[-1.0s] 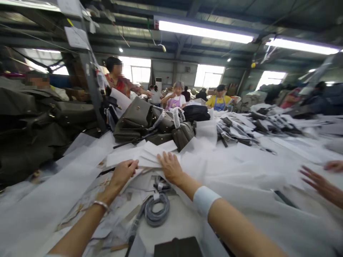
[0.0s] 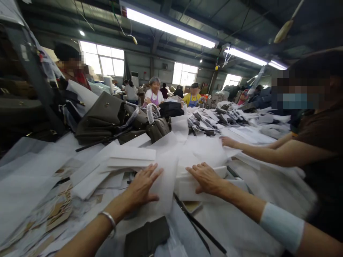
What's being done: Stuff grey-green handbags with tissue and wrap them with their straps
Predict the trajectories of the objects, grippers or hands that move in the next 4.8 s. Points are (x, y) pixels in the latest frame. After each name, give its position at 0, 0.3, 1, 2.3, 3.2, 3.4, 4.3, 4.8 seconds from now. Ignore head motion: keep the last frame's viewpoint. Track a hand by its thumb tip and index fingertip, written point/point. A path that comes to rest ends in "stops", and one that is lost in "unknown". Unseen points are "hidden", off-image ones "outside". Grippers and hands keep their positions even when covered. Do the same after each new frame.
long white roll of film: hidden hidden (207, 166) (207, 166) (199, 193) (205, 201) (225, 229) (225, 229)
white foam strip: hidden hidden hidden (178, 122) (98, 246) outside outside outside
wide white foam sheet: (160, 182) (165, 169) hidden hidden hidden hidden hidden hidden
folded white foam piece: (198, 184) (196, 174) (145, 140) (147, 147) hidden hidden hidden hidden
left hand: (153, 193)/(160, 169) (168, 180)/(172, 164) (179, 170)/(182, 162) (181, 127)/(179, 125) unknown
right hand: (198, 194)/(188, 171) (205, 183)/(199, 167) (153, 152)/(148, 140) (210, 147)/(205, 145) (198, 190)/(192, 184) (211, 198)/(205, 191) (181, 256)/(188, 250) outside

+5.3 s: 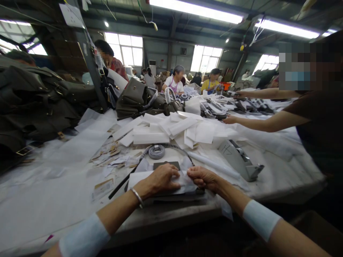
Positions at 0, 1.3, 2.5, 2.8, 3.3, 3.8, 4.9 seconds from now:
white foam strip: (161, 182) (171, 185) (166, 181) (169, 183) (175, 180) (175, 184) (172, 184)
left hand: (179, 187)/(181, 183) (183, 175)/(186, 169) (149, 171)/(154, 169) (148, 178)/(150, 175) (157, 177)/(153, 166) (154, 179)/(150, 169) (149, 185)/(150, 160)
right hand: (186, 174)/(191, 176) (193, 181)/(188, 177) (157, 177)/(153, 171) (158, 182)/(158, 172) (167, 167)/(167, 164) (166, 180)/(163, 179) (160, 176)/(153, 167)

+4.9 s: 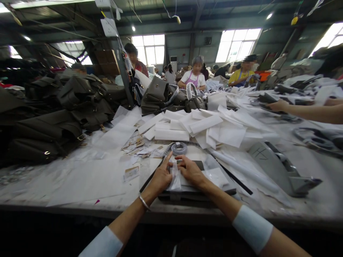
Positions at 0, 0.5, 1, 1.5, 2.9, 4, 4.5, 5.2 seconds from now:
grey-green handbag with tissue and coiled strap: (193, 182) (193, 182) (193, 182) (193, 182) (225, 176) hidden hidden hidden
white foam strip: (193, 178) (193, 178) (189, 180) (191, 180) (243, 174) hidden hidden hidden
white foam strip: hidden hidden hidden hidden hidden (204, 123) (204, 123) (191, 116)
left hand: (170, 176)/(171, 153) (173, 174)/(173, 162) (169, 173)/(170, 167) (186, 185)/(183, 169) unknown
right hand: (180, 169)/(174, 160) (184, 167)/(181, 167) (183, 170)/(179, 166) (197, 172)/(198, 161) (275, 181)/(251, 174) unknown

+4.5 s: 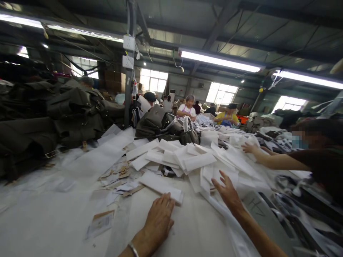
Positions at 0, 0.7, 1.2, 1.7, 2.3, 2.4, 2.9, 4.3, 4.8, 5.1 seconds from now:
grey-green handbag with gold clasp: (189, 137) (189, 137) (189, 137) (189, 137) (189, 137) (189, 137) (189, 137) (189, 134) (200, 108) (210, 155)
white foam strip: (200, 161) (186, 149) (157, 160) (148, 179) (145, 182) (146, 179) (146, 179) (143, 179) stops
white foam strip: hidden hidden hidden (202, 187) (210, 186) (210, 184) (193, 176) hidden hidden hidden
left hand: (169, 222)/(174, 201) (164, 208)/(170, 195) (161, 199)/(167, 188) (165, 192)/(167, 194) (162, 190)/(163, 183) (165, 197)/(166, 184) (164, 192)/(166, 185) unknown
right hand: (214, 177)/(219, 171) (191, 151)/(197, 153) (174, 163)/(175, 160) (203, 177)/(206, 175) (202, 191)/(196, 175) (203, 189)/(196, 174) (184, 178)/(183, 165) (192, 113)/(192, 118) (220, 56)/(214, 71) (272, 64)/(252, 94)

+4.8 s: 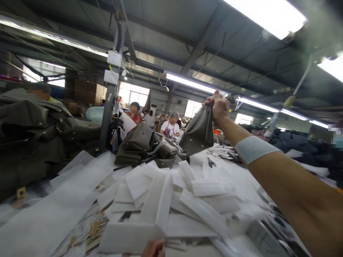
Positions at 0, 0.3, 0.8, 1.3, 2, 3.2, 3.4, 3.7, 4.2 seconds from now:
grey-green handbag with gold clasp: (198, 133) (245, 214) outside outside outside stops
right hand: (218, 87)/(213, 100) (299, 109)/(283, 136) outside unknown

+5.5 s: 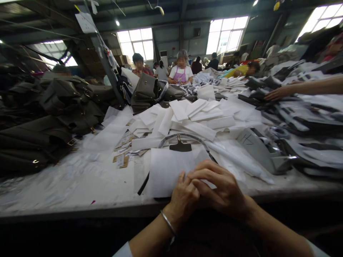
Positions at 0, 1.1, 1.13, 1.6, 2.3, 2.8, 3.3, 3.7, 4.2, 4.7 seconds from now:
thin white tissue sheet: (176, 168) (177, 167) (177, 167) (176, 167) (189, 157) (186, 161) (180, 167) (178, 169) (181, 167) (183, 168)
left hand: (199, 190)/(202, 183) (193, 196)/(190, 182) (192, 195)/(190, 183) (189, 195)/(194, 190) (187, 174)/(194, 177) (184, 177)/(188, 176) (191, 185)/(191, 182) (190, 181)/(190, 179) (187, 185)/(193, 184) (185, 186)/(186, 184)
right hand: (198, 182)/(191, 184) (186, 176)/(189, 177) (186, 175)/(189, 177) (196, 159)/(194, 165) (195, 161)/(195, 168) (191, 167)/(189, 169) (187, 174)/(184, 173) (192, 171)/(191, 173) (191, 176)/(188, 179) (188, 179)/(183, 178)

